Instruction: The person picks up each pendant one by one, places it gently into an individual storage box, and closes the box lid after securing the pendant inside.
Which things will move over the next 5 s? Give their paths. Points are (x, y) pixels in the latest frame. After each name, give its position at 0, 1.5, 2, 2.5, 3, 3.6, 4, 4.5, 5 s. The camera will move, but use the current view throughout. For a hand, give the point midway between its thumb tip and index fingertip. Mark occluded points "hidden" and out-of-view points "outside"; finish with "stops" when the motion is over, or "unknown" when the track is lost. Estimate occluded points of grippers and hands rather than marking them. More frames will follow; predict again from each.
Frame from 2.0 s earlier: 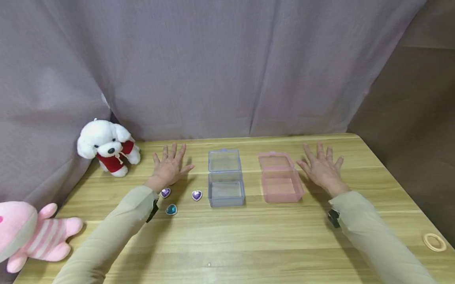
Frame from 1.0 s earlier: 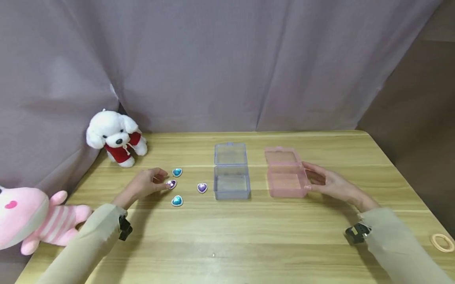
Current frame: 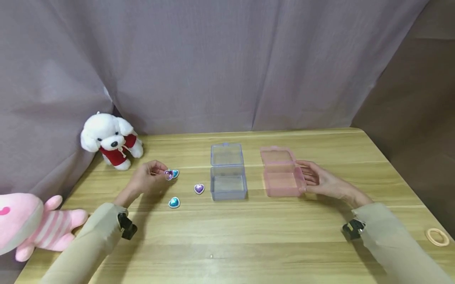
purple heart pendant: (168, 174) (291, 177) (293, 184) (293, 187) stops
left hand: (177, 173) (295, 176) (298, 181) (297, 184) (297, 184) (282, 163) (206, 174) (206, 187) (206, 189)

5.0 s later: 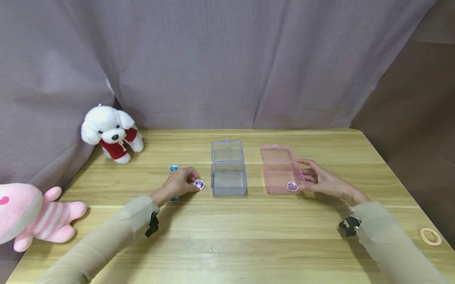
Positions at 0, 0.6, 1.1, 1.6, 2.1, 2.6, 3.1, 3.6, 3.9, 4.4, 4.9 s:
purple heart pendant: (199, 185) (195, 168) (231, 150) (277, 163) (288, 167) (292, 169) (291, 172) (292, 174) (292, 175) (290, 176) (288, 177)
left hand: (206, 185) (203, 169) (238, 150) (283, 161) (293, 166) (297, 169) (297, 171) (297, 171) (298, 171) (295, 174) (297, 170)

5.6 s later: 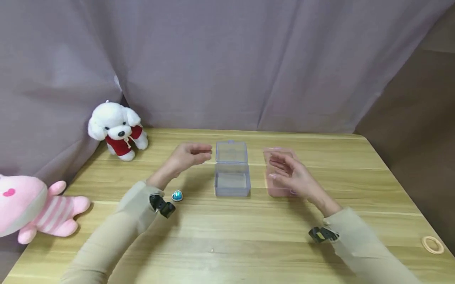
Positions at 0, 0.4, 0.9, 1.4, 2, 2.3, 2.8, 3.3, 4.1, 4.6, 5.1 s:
blue heart pendant: (178, 168) (178, 168) (178, 168) (177, 167) (185, 164) (203, 163) (230, 170) (239, 176) (241, 183) (240, 187) (240, 189)
left hand: (220, 154) (182, 165) (183, 163) (186, 166) (193, 163) (211, 162) (236, 168) (245, 175) (247, 180) stops
right hand: (279, 165) (252, 172) stops

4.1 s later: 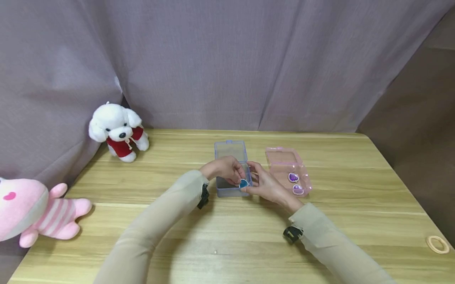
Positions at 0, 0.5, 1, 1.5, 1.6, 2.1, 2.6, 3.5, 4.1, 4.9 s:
blue heart pendant: (179, 197) (179, 197) (179, 197) (179, 197) (179, 197) (180, 197) (184, 195) (222, 165) (236, 166) (242, 170)
left hand: (249, 181) (248, 184) (248, 184) (216, 172) (205, 176) (188, 194) (191, 194) (227, 164) (241, 165) (247, 169)

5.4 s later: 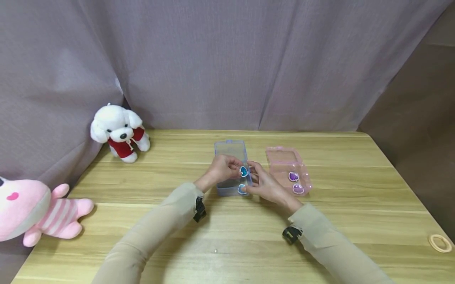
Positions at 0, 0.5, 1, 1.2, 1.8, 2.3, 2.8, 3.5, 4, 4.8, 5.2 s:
blue heart pendant: (244, 171) (242, 173) (242, 175) (243, 175) (242, 177) (235, 174) stops
translucent blue storage box: (232, 178) (232, 178) (232, 178) (232, 178) (232, 178) (232, 178) (231, 178) (226, 174) stops
left hand: (249, 170) (248, 173) (249, 174) (248, 173) (246, 173) (243, 166) (219, 143) (219, 160) (219, 171) (218, 174) (217, 174)

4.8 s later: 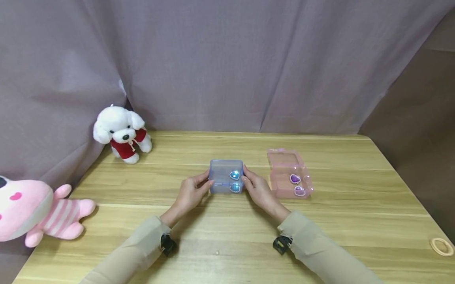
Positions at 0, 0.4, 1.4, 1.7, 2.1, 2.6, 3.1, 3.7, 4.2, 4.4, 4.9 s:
left hand: (220, 175) (219, 176) (271, 153) (276, 153) (278, 150) (284, 147) (281, 167) (279, 174) stops
right hand: (250, 170) (249, 170) (318, 176) (316, 180) (314, 180) (312, 180) (310, 178) stops

